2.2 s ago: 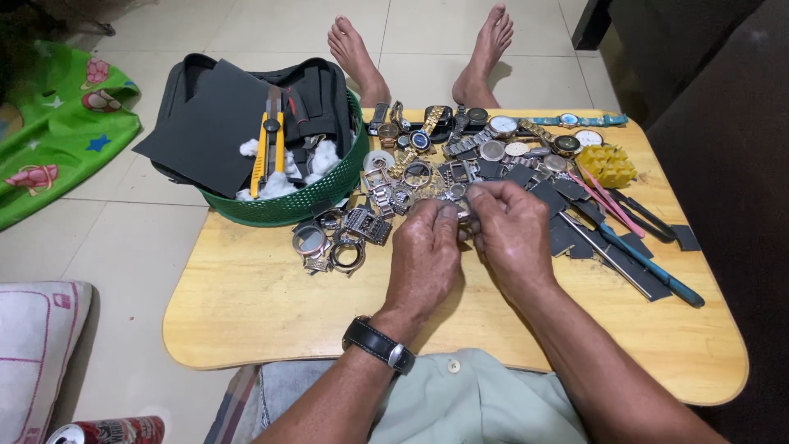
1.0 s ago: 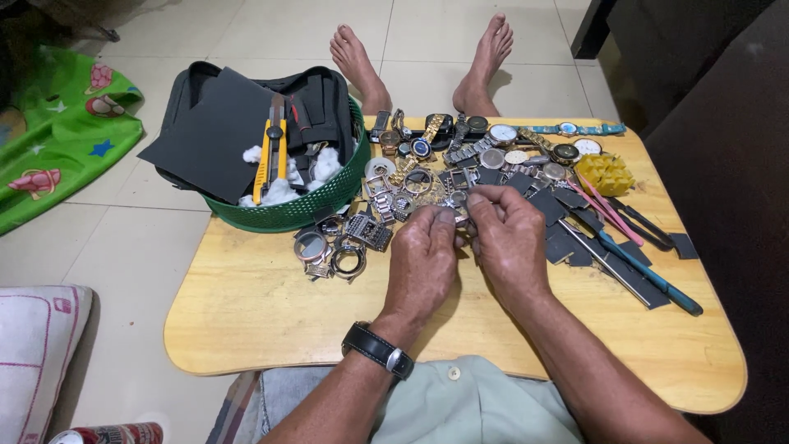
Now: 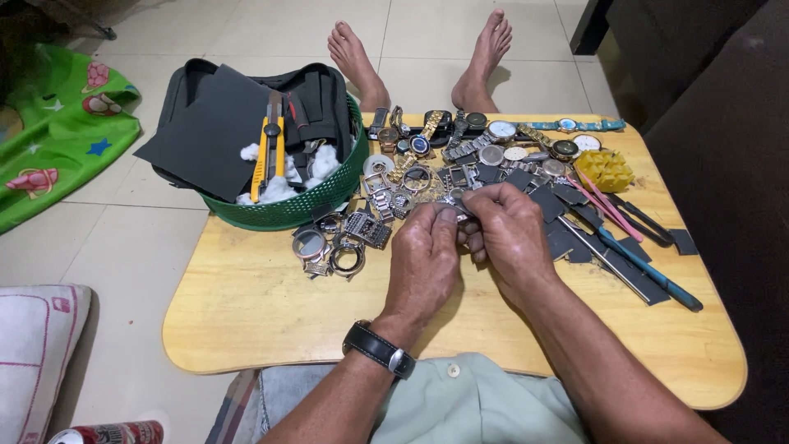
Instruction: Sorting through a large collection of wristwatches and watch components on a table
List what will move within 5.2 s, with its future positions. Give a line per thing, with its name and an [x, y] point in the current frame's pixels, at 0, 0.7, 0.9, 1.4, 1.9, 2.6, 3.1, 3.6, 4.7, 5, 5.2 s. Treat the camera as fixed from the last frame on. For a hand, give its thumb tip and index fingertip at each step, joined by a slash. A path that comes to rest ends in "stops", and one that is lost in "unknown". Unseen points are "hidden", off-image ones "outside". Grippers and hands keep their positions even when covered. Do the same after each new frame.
metal watch case: [460, 218] [462, 217] [461, 217] [453, 216] [458, 222] [461, 226] [449, 224] stops
small dark sandpaper piece: [465, 210] [468, 208] [469, 210] [462, 216] [462, 217] [465, 218] [454, 223] [454, 221] [453, 224] stops
left hand: [443, 209]/[462, 215] [444, 209]/[464, 217] [446, 209]/[463, 218] [436, 205]/[455, 216] [444, 211]/[458, 223] [439, 213]/[457, 215] [428, 212]/[432, 195] stops
right hand: [466, 196]/[464, 200] [470, 193]/[467, 193] [471, 193]/[468, 194] [462, 198]/[459, 201] [463, 198]/[458, 196] [472, 196]/[467, 193] [460, 204]/[463, 195] [470, 203]/[464, 200] [466, 202]/[467, 196] [459, 206]/[460, 200] [452, 211]/[455, 201]

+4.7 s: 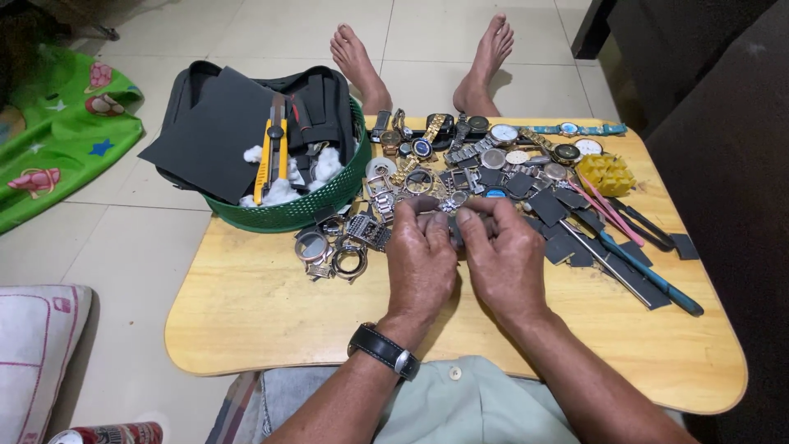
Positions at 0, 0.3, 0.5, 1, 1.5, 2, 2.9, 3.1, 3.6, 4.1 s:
small dark sandpaper piece: [456, 228] [455, 228] [450, 229] [453, 232] [455, 231] [458, 232] [463, 227] [463, 229] [470, 219] [462, 221]
left hand: [439, 213]/[435, 202] [437, 215]/[435, 204] [433, 212]/[431, 200] [435, 215]/[433, 206] [435, 213]/[435, 206] [438, 215]/[438, 208] [449, 207]/[446, 202] [441, 210]/[449, 204] [445, 213]/[453, 202] [437, 210]/[442, 199]
right hand: [470, 206]/[470, 200] [463, 209]/[464, 204] [456, 215]/[459, 205] [464, 214]/[464, 208] [464, 213]/[464, 211] [469, 207]/[470, 204] [472, 206]/[472, 201] [467, 210]/[465, 208] [475, 204]/[468, 203] [466, 211]/[460, 211]

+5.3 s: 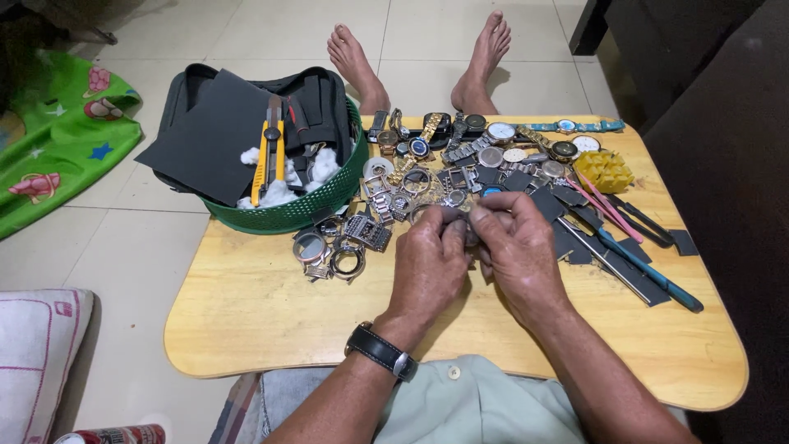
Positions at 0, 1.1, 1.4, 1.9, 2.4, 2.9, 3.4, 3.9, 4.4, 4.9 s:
left hand: [453, 223]/[464, 217] [460, 218]/[453, 199] [449, 217]/[449, 205] [448, 217]/[458, 215] [453, 227]/[469, 224] [452, 222]/[466, 219] [448, 217]/[463, 212] [458, 219]/[461, 208] [455, 222]/[465, 222] [456, 225]/[465, 227]

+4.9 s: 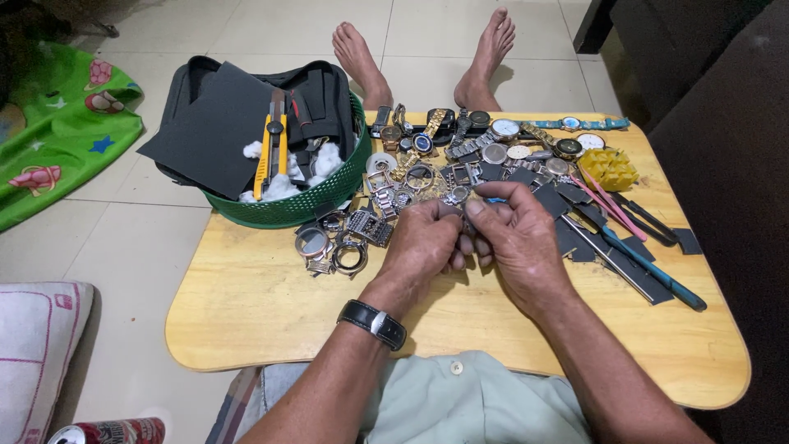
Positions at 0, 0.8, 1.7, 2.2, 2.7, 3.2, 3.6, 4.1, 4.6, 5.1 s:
metal watch case: [466, 224] [481, 230] [478, 231] [476, 230] [480, 225] [476, 219] [476, 219] [473, 221] [469, 228] [473, 228]
small dark sandpaper piece: [470, 220] [473, 210] [469, 213] [476, 215] [484, 209] [485, 214] [485, 218] [480, 209] [472, 217] [477, 211]
left hand: [458, 222]/[468, 224] [458, 221]/[468, 215] [461, 220]/[455, 193] [455, 223]/[465, 221] [468, 219]/[474, 213] [472, 223]/[473, 218] [469, 222]/[477, 220] [464, 216]/[476, 217] [464, 225]/[472, 219] [470, 233]/[478, 224]
right hand: [469, 204]/[478, 191] [473, 199]/[480, 194] [469, 204]/[476, 194] [473, 203]/[481, 192] [484, 196]/[491, 189] [482, 199]/[486, 183] [479, 203]/[477, 191] [482, 198]/[475, 190] [472, 206]/[477, 190] [482, 200]/[491, 189]

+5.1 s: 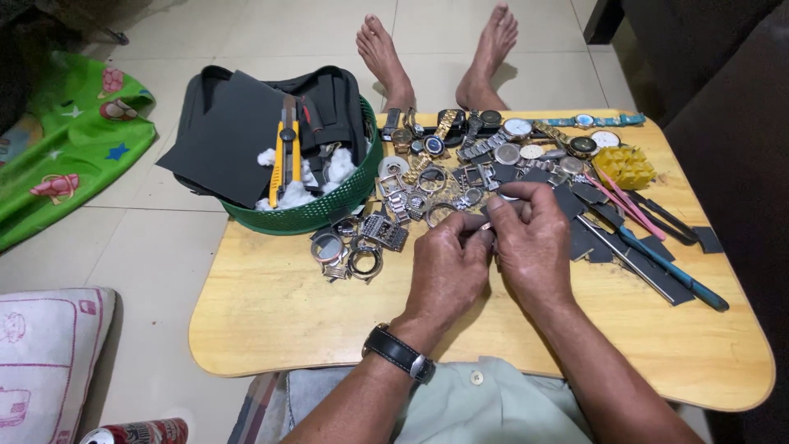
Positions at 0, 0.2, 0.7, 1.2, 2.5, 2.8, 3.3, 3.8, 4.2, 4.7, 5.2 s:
metal watch case: [486, 228] [483, 227] [485, 227] [481, 217] [471, 211] [468, 215] [482, 217] [471, 218] [487, 227] stops
left hand: [483, 233]/[492, 224] [481, 229]/[491, 220] [480, 230]/[488, 218] [485, 234]/[471, 197] [480, 238]/[466, 191] [480, 240]/[466, 193] [482, 249]/[472, 187] [463, 223]/[448, 185] [470, 220]/[482, 212] [471, 219]/[479, 212] [483, 227]/[485, 223]
right hand: [495, 199]/[503, 188] [494, 208]/[505, 187] [502, 200]/[511, 183] [481, 196]/[487, 192] [478, 212]/[483, 200] [478, 209]/[481, 196] [490, 199]/[492, 194] [478, 210]/[484, 201] [490, 204]/[494, 189] [494, 201]/[499, 188] [491, 200]/[485, 192]

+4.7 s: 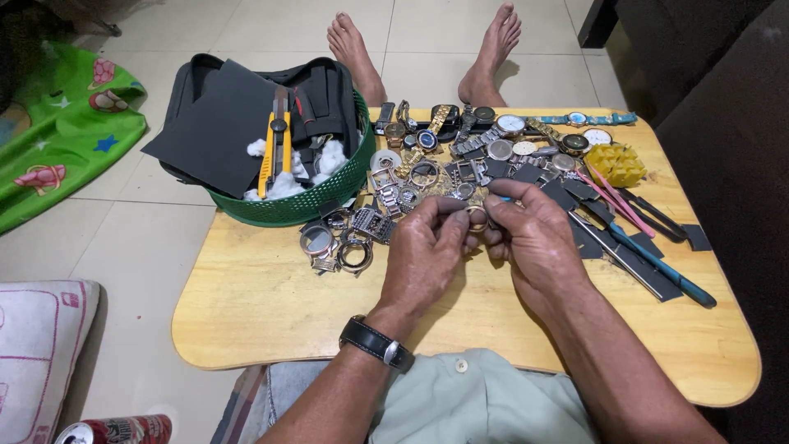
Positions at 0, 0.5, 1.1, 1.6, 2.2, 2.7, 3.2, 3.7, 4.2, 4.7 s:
left hand: [463, 216]/[471, 209] [475, 224]/[477, 220] [476, 230]/[479, 224] [471, 227]/[474, 221] [473, 224]/[475, 220] [471, 222]/[476, 220] [472, 228]/[476, 221] [474, 230]/[476, 225] [466, 224]/[473, 221] [473, 213]/[475, 223]
right hand: [487, 198]/[492, 185] [484, 197]/[478, 189] [492, 201]/[495, 193] [483, 204]/[488, 198] [490, 204]/[490, 199] [493, 200]/[492, 194] [493, 203]/[494, 196] [488, 204]/[490, 193] [490, 201]/[491, 191] [481, 207]/[474, 195]

